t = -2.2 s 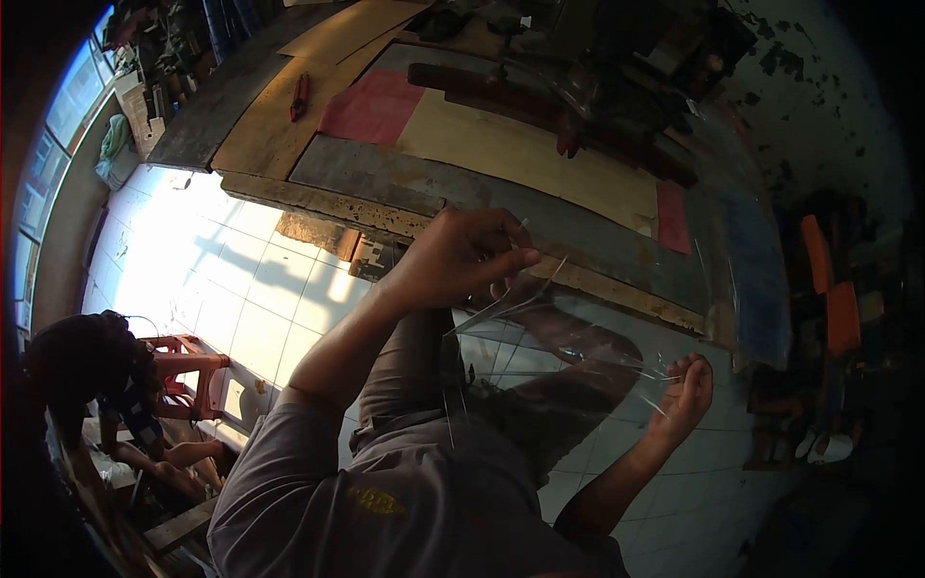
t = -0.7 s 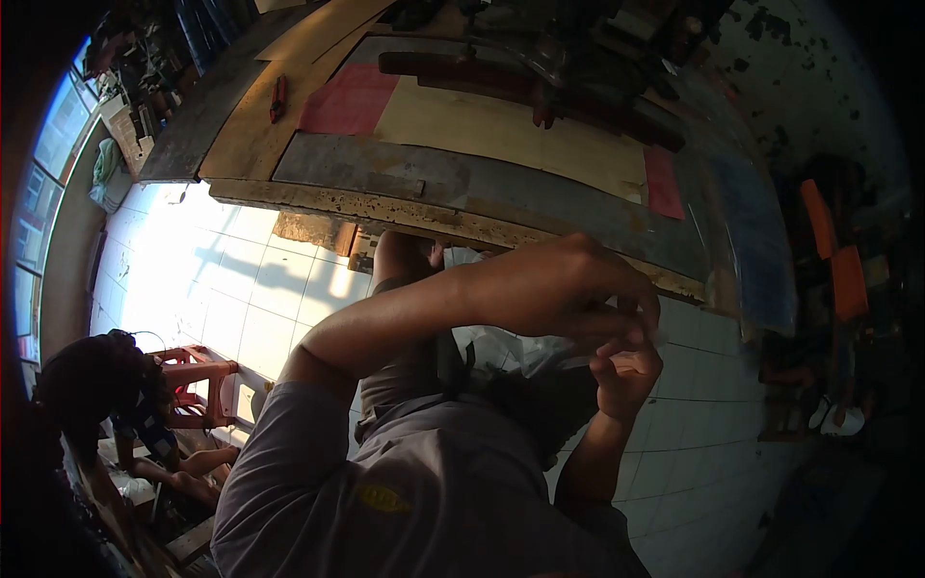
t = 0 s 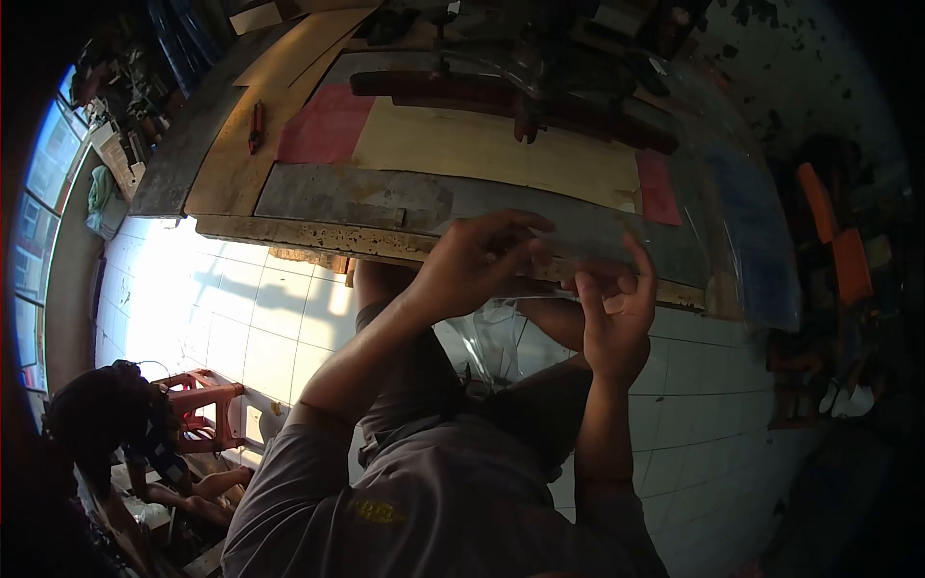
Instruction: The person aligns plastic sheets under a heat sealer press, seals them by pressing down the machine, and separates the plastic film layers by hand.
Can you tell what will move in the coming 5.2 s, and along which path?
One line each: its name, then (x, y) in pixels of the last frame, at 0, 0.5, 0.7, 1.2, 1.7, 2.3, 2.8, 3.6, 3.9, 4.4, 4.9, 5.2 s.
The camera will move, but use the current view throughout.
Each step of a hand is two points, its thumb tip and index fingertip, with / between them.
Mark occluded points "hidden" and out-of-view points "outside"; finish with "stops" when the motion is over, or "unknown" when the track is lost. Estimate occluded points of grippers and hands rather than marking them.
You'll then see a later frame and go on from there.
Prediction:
clear plastic sheet: (513, 321) (518, 283) (517, 280) (513, 289) (506, 293) (507, 295) (507, 292) (504, 295) (502, 295) stops
left hand: (535, 249)/(543, 235) (513, 217)/(523, 218) (522, 225)/(523, 215) (533, 237)/(531, 228) (532, 245)/(530, 236) (533, 246)/(531, 236) (526, 228)/(518, 222) (529, 227)/(520, 229) (527, 223)/(518, 230) (533, 240)/(525, 237) stops
right hand: (586, 274)/(617, 239) (575, 237)/(569, 231) (573, 239)/(570, 226) (563, 242)/(563, 238) (550, 250)/(554, 243) (552, 250)/(555, 248) (573, 240)/(573, 243) (577, 233)/(574, 240) (575, 233)/(573, 238) (547, 247)/(552, 245) stops

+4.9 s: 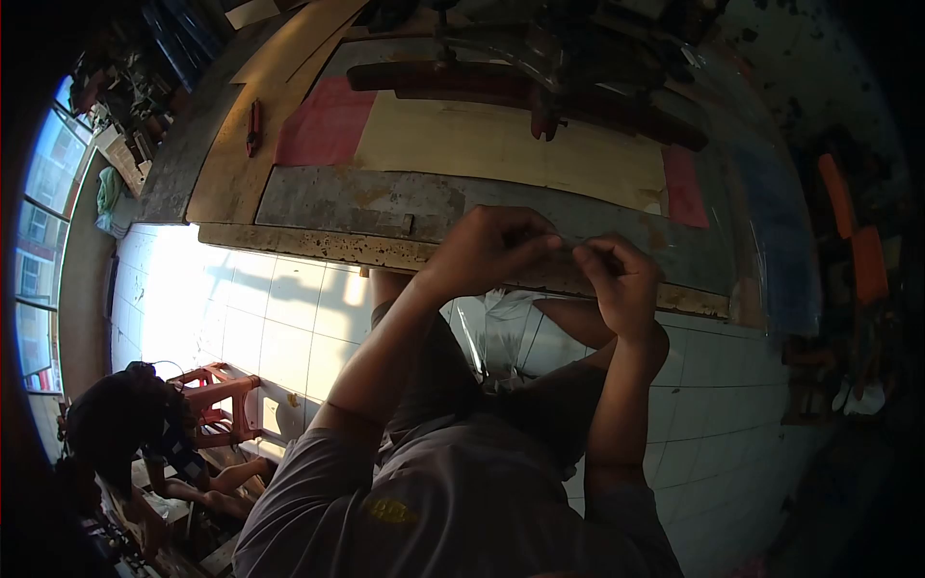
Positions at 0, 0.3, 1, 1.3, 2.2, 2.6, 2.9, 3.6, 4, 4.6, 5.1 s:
clear plastic sheet: (513, 314) (510, 313) (506, 317) (508, 317) (530, 300) (530, 298) (523, 258) (529, 248) (530, 226) (534, 220) (535, 229)
left hand: (553, 245)/(548, 240) (549, 245)/(544, 241) (554, 254)/(551, 244) (553, 257)/(551, 245) (531, 220)/(525, 224) (533, 215)/(524, 211) (513, 146)/(506, 141) (510, 164)/(526, 148) (510, 180)/(527, 148) (533, 195)/(533, 145) (535, 197)/(521, 144)
right hand: (576, 252)/(580, 251) (572, 254)/(577, 252) (569, 256)/(574, 252) (571, 259)/(575, 256) (605, 241)/(603, 247) (606, 232)/(606, 236) (579, 157)/(585, 156) (578, 158)/(556, 143) (560, 171)/(557, 140) (556, 189)/(561, 150) (555, 192)/(567, 145)

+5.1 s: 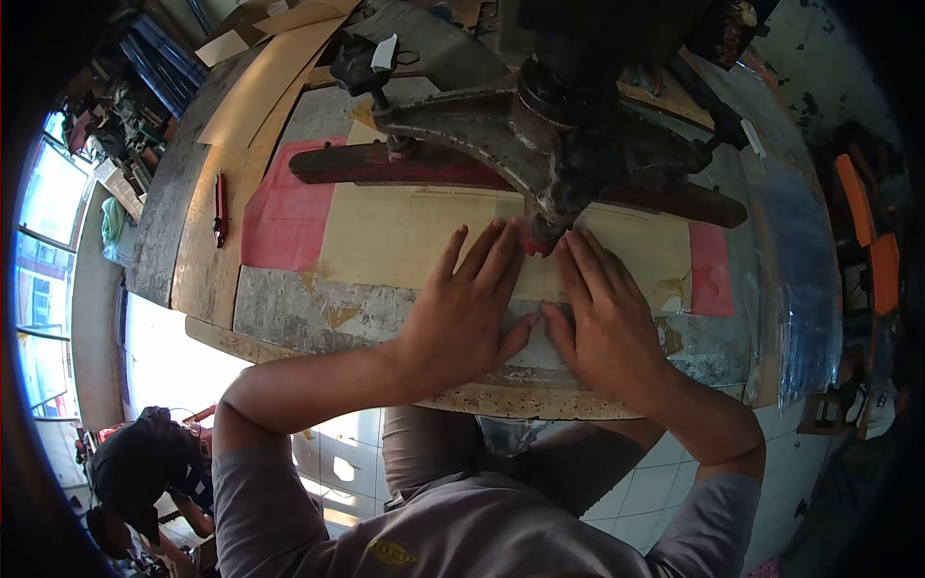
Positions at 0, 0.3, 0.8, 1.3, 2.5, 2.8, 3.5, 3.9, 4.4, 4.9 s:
clear plastic sheet: (526, 361) (527, 357) (529, 356) (532, 356) (531, 351) (530, 354) (530, 353) (525, 361) (513, 382) (509, 408)
left hand: (527, 319)/(511, 245) (528, 295)/(518, 232) (528, 286)/(515, 225) (530, 283)/(517, 236) (533, 286)/(515, 240) (531, 286)/(511, 237) (532, 285)/(511, 236) (529, 292)/(508, 240) (532, 292)/(514, 233) (477, 400)/(488, 357)
right hand: (553, 309)/(570, 245) (553, 290)/(573, 226) (556, 280)/(572, 222) (556, 285)/(574, 230) (559, 295)/(577, 231) (559, 295)/(575, 233) (559, 295)/(576, 232) (560, 290)/(577, 233) (556, 290)/(576, 241) (555, 364)/(579, 316)

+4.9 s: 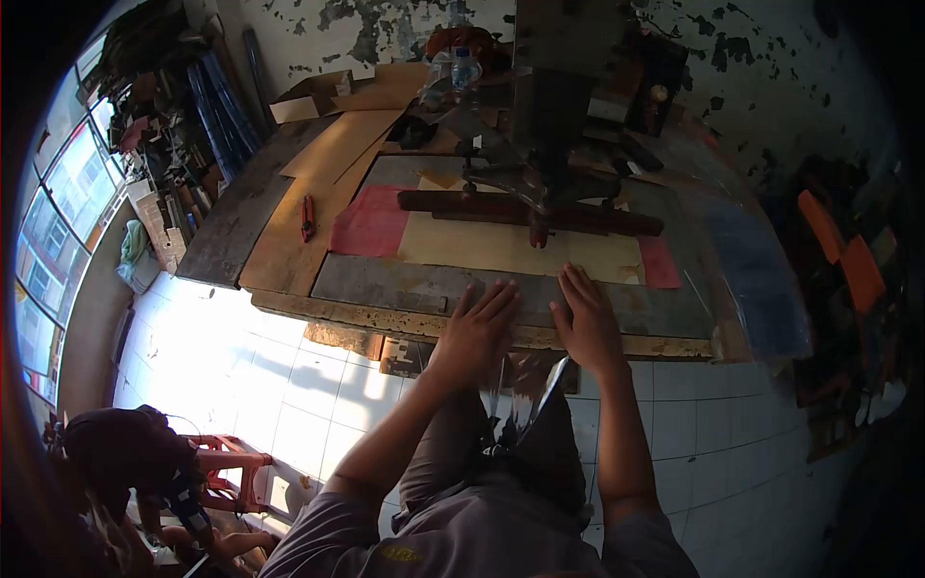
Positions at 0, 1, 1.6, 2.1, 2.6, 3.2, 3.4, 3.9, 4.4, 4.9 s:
left hand: (506, 330)/(513, 295) (501, 344)/(510, 321) stops
right hand: (555, 305)/(566, 273) (557, 326)/(565, 305) unknown

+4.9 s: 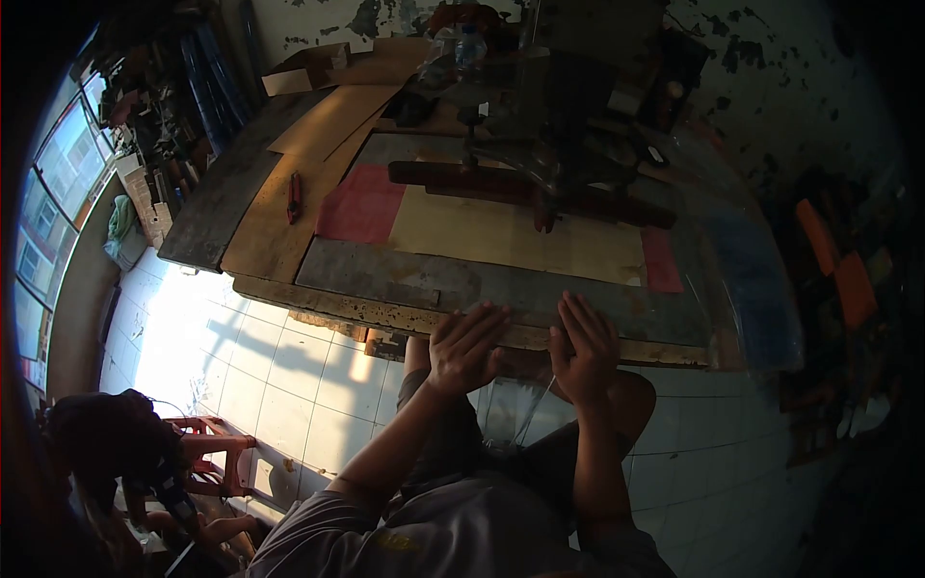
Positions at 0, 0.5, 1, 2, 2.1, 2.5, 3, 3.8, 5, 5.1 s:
clear plastic sheet: (528, 338) (528, 337) (528, 339) (547, 416) (568, 432) (560, 456) (571, 431) (558, 427) (544, 448) (546, 448)
left hand: (498, 343)/(505, 320) (498, 343)/(506, 322) (507, 345)/(508, 323) (544, 382)/(547, 339) (572, 407)/(584, 354) (559, 449)/(535, 427) (523, 413)/(533, 423) (556, 430)/(558, 407) (573, 454)/(594, 427) (571, 446)/(594, 427)
right hand: (558, 330)/(564, 305) (557, 332)/(564, 307) (557, 333)/(563, 312) (572, 441)/(583, 422) (580, 453)/(594, 430) (608, 479)/(620, 453) (573, 477)/(595, 448) (650, 439)/(654, 435) (589, 442)/(597, 401) (598, 443)/(602, 404)

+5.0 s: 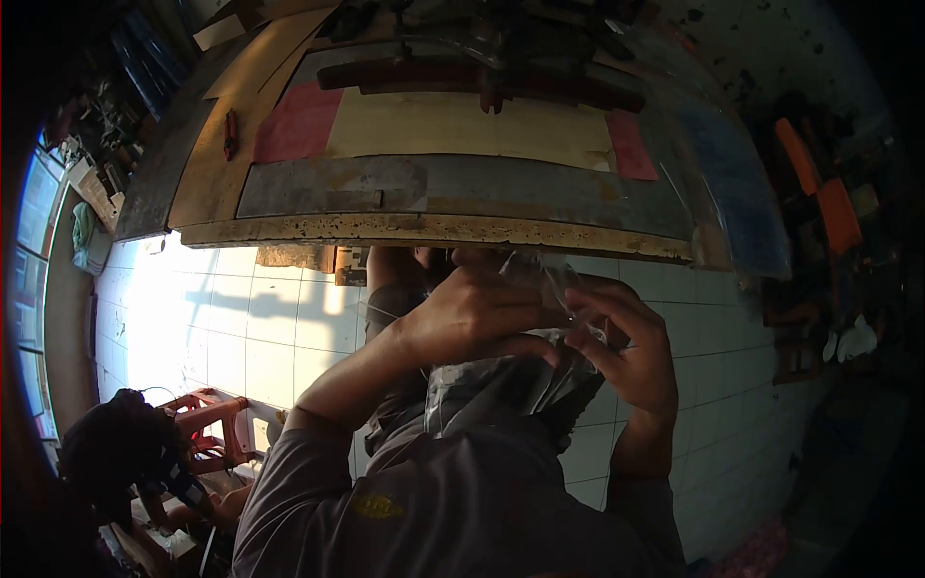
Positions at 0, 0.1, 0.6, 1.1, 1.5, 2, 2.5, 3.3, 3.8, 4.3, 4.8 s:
clear plastic sheet: (513, 354) (517, 354) (520, 356) (541, 354) (544, 355) (546, 354) (548, 326) (514, 309) (501, 323) (520, 324) (521, 321)
left hand: (549, 359)/(569, 323) (545, 349)/(570, 325) (521, 336)/(558, 317) (540, 335)/(536, 322) (538, 335)/(540, 321) (539, 336)/(534, 323) (459, 294)/(445, 280) (463, 224)/(436, 173) (501, 272)/(502, 213) (516, 277)/(509, 248) (511, 275)/(504, 244)
right hand: (566, 343)/(570, 293) (578, 345)/(577, 298) (558, 338)/(565, 301) (566, 329)/(575, 306) (581, 319)/(584, 303) (589, 306)/(593, 299) (695, 278)/(684, 275) (668, 271)/(665, 259) (557, 284)/(552, 278) (556, 291)/(560, 284) (565, 292)/(569, 279)

